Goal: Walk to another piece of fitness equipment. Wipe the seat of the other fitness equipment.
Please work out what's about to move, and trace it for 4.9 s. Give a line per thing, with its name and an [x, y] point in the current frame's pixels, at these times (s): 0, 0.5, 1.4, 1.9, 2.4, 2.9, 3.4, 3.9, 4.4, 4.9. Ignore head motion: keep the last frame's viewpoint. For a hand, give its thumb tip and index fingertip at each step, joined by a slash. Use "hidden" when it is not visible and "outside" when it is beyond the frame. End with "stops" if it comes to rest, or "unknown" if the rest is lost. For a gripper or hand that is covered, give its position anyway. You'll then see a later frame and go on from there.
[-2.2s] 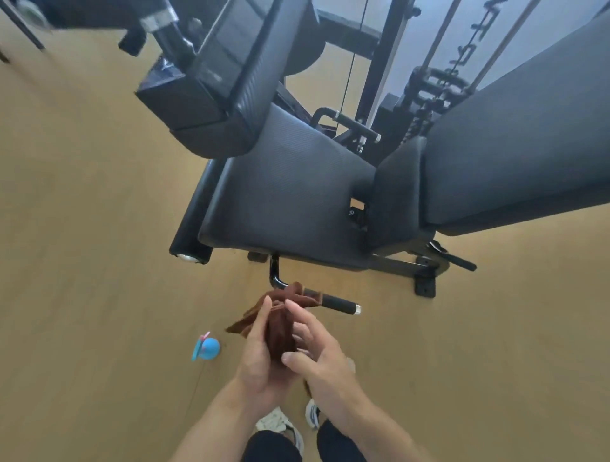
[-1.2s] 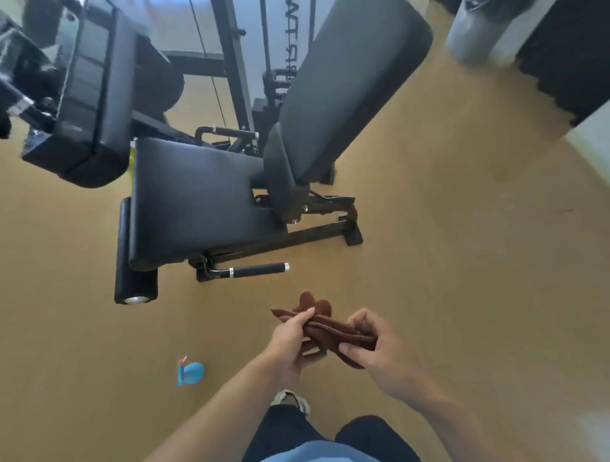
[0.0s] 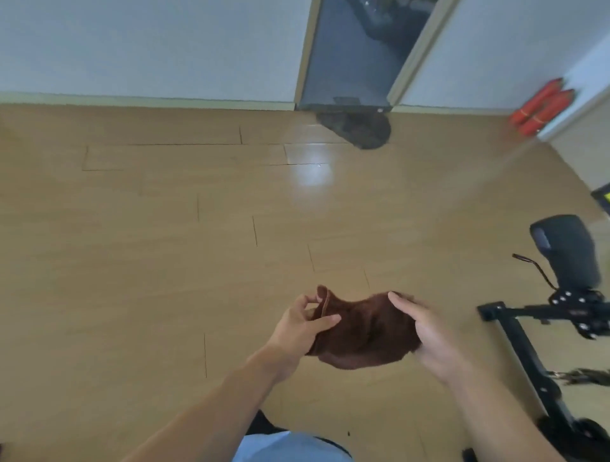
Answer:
brown towel: [362, 331] [397, 272] [520, 158] [531, 120] [572, 114] [606, 138] outside outside outside [590, 212]
left hand: [339, 316]/[327, 305] [422, 251]/[416, 253] [530, 139]/[532, 148] [562, 96]/[555, 104] [584, 80]/[582, 89] outside outside outside outside [596, 199]/[595, 205]
right hand: [386, 296]/[379, 300] [421, 259]/[420, 252] [529, 140]/[533, 144] [523, 141]/[520, 143] [563, 141]/[564, 144] [604, 150]/[597, 147] outside outside outside [567, 206]/[576, 217]

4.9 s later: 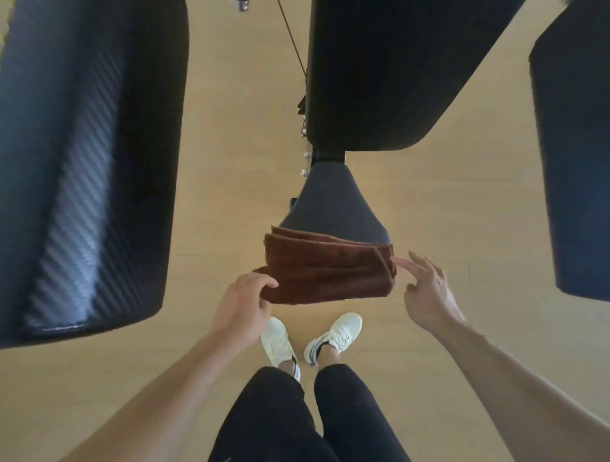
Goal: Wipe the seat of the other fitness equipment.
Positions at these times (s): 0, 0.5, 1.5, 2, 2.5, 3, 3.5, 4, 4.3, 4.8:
brown towel: [327, 269] [318, 260] [305, 253] [348, 189] [359, 256] [313, 212] [297, 231] [358, 232] [350, 220] [322, 173]
left hand: [260, 303]/[276, 286] [303, 278]/[296, 253] [304, 265]/[301, 238] [356, 193]/[355, 171] [361, 277]/[364, 251] [307, 219]/[300, 201] [290, 243]/[287, 229] [338, 231]/[328, 210] [291, 230]/[276, 225] [290, 231]/[281, 230]
right hand: [413, 290]/[386, 262] [318, 263]/[332, 243] [316, 253]/[305, 235] [370, 194]/[367, 178] [366, 273]/[366, 254] [313, 205]/[308, 189] [304, 229]/[291, 219] [363, 239]/[390, 223] [357, 216]/[371, 219] [334, 158]/[343, 162]

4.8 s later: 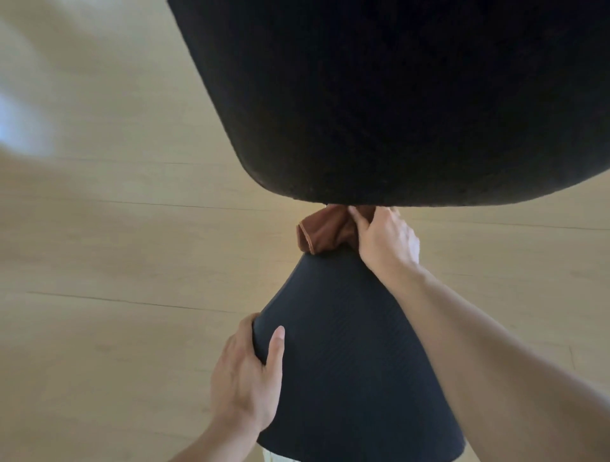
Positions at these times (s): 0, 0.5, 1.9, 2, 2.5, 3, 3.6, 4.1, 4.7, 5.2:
brown towel: [338, 227] [343, 253] [259, 379] [284, 401] [393, 432] [354, 238] [322, 268] [260, 307] [414, 425] [398, 337]
left hand: [275, 327]/[267, 317] [271, 327]/[270, 323] [161, 413]/[184, 388] [180, 391]/[198, 368] [281, 317]/[264, 322] [276, 317]/[263, 326] [277, 323]/[268, 329] [182, 393]/[200, 383] [294, 337]/[259, 306] [302, 344]/[265, 311]
right hand: [356, 205]/[372, 210] [336, 269]/[336, 242] [238, 449]/[229, 404] outside/[259, 426] [394, 442]/[414, 371] [381, 215]/[385, 233] [300, 301]/[307, 260] [227, 327]/[252, 313] outside/[390, 436] [444, 322]/[441, 298]

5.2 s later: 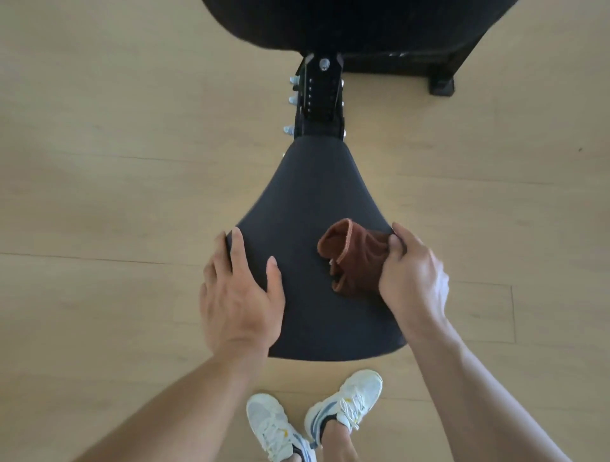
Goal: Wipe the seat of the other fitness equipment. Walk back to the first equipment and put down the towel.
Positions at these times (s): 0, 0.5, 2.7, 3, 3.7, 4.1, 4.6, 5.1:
brown towel: [360, 255] [296, 169] hidden outside hidden hidden hidden hidden
right hand: [401, 236]/[400, 218] [293, 146]/[314, 118] unknown

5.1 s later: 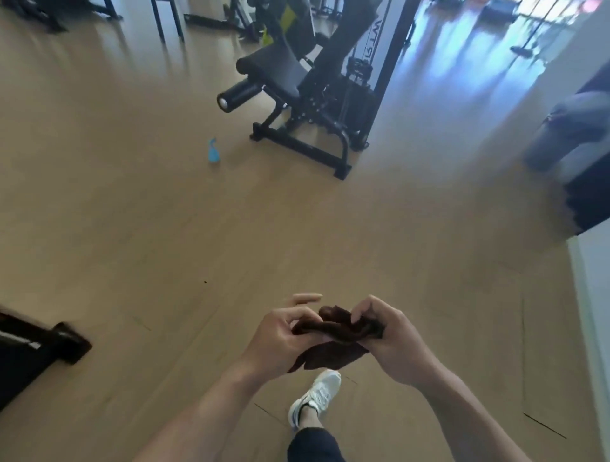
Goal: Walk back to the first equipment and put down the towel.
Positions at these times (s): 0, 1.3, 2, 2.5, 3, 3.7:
brown towel: [334, 337] [357, 76] [393, 43] [398, 45] [373, 95] [338, 109]
left hand: [330, 336]/[324, 332] [365, 72]/[366, 61] [384, 50]/[389, 60] [387, 59]/[386, 67] [359, 100]/[356, 97] [333, 111]/[329, 109]
right hand: [357, 341]/[356, 328] [362, 74]/[367, 64] [395, 32]/[399, 22] [414, 26]/[415, 25] [387, 92]/[389, 91] [347, 105]/[346, 105]

